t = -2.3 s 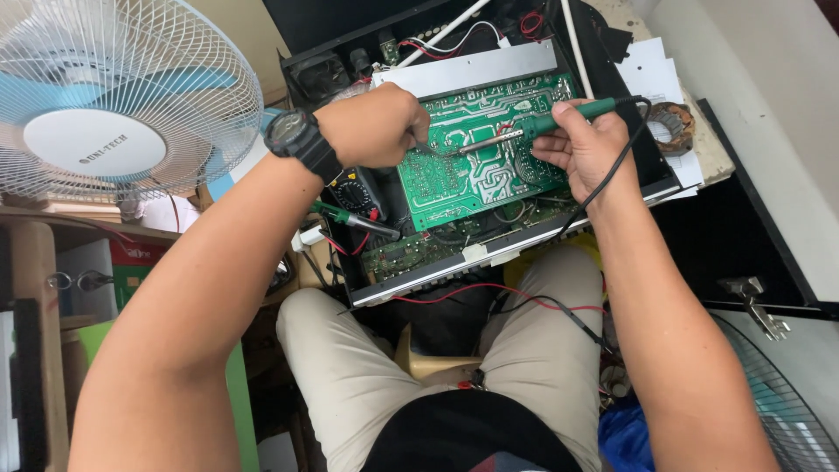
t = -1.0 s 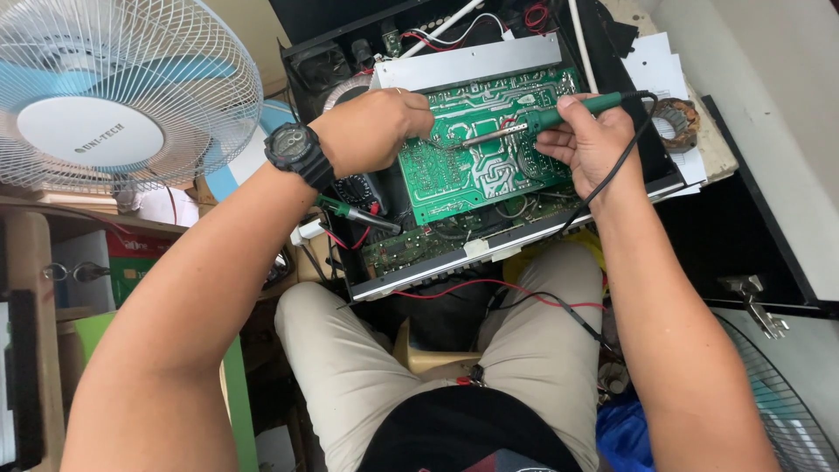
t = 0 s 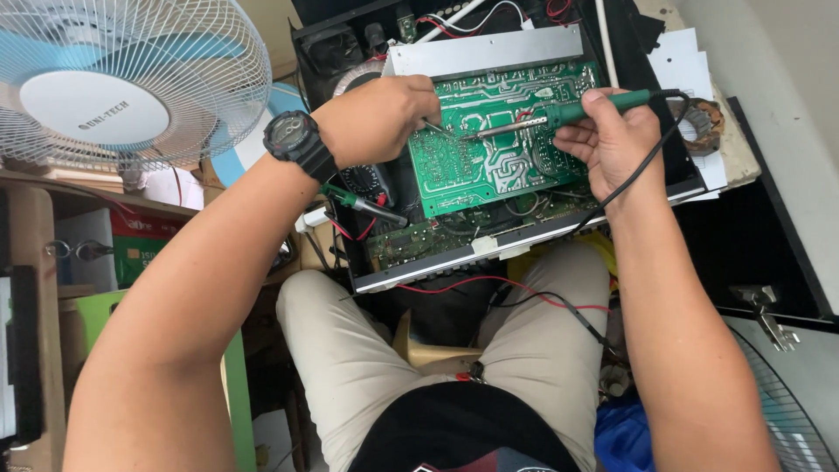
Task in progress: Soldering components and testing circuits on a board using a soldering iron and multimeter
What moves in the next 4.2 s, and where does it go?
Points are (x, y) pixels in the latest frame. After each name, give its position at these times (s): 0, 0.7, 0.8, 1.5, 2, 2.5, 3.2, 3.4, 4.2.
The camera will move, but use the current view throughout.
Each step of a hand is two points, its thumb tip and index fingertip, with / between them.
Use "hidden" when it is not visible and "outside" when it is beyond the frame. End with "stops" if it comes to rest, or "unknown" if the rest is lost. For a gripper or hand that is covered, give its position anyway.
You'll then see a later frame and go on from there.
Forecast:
green-handled soldering iron: (564, 113) (563, 111) (563, 110) (560, 110) (577, 139) (560, 161) (531, 194) (526, 196) (518, 204)
metal tweezers: (433, 126) (399, 118) (398, 123) (409, 141) (413, 148) stops
left hand: (413, 117)/(434, 125) (397, 129)/(408, 107) (395, 131)/(406, 113) (398, 155)/(402, 134) (404, 158)/(408, 141) stops
right hand: (588, 93)/(590, 97) (588, 91)/(590, 95) (588, 92)/(592, 96) (586, 89)/(588, 94) (612, 132)/(616, 137) (593, 162)/(606, 165) (548, 206)/(562, 204) (543, 208)/(557, 206) (531, 223)/(551, 217)

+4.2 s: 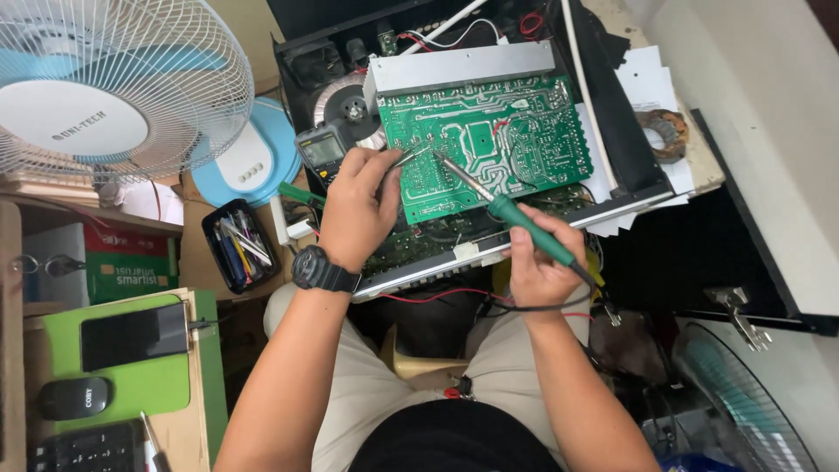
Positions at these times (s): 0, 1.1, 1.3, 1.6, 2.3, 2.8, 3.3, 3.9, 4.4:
metal tweezers: (404, 157) (399, 145) (379, 131) (366, 117) (406, 137) (412, 144) stops
left hand: (393, 166)/(400, 152) (390, 148)/(400, 144) (395, 136)/(385, 122) (355, 101)/(369, 105) (415, 141)/(419, 138) (418, 147)/(422, 142) (418, 147)/(422, 143) (419, 144)/(421, 146) (424, 142)/(417, 151)

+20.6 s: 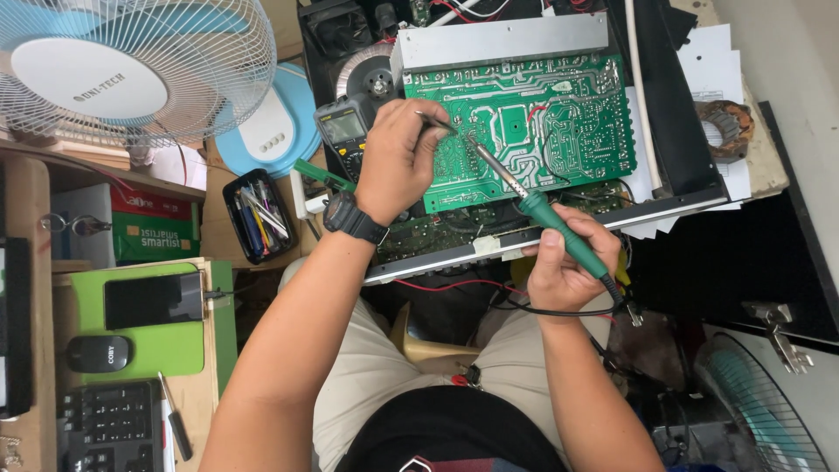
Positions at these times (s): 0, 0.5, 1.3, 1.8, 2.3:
green-handled soldering iron: (536, 206) (536, 206) (535, 206) (535, 204) (652, 203)
right hand: (558, 230)/(575, 223) (556, 230)/(573, 223) (555, 230)/(574, 222) (556, 230)/(573, 223) (685, 241)/(699, 227)

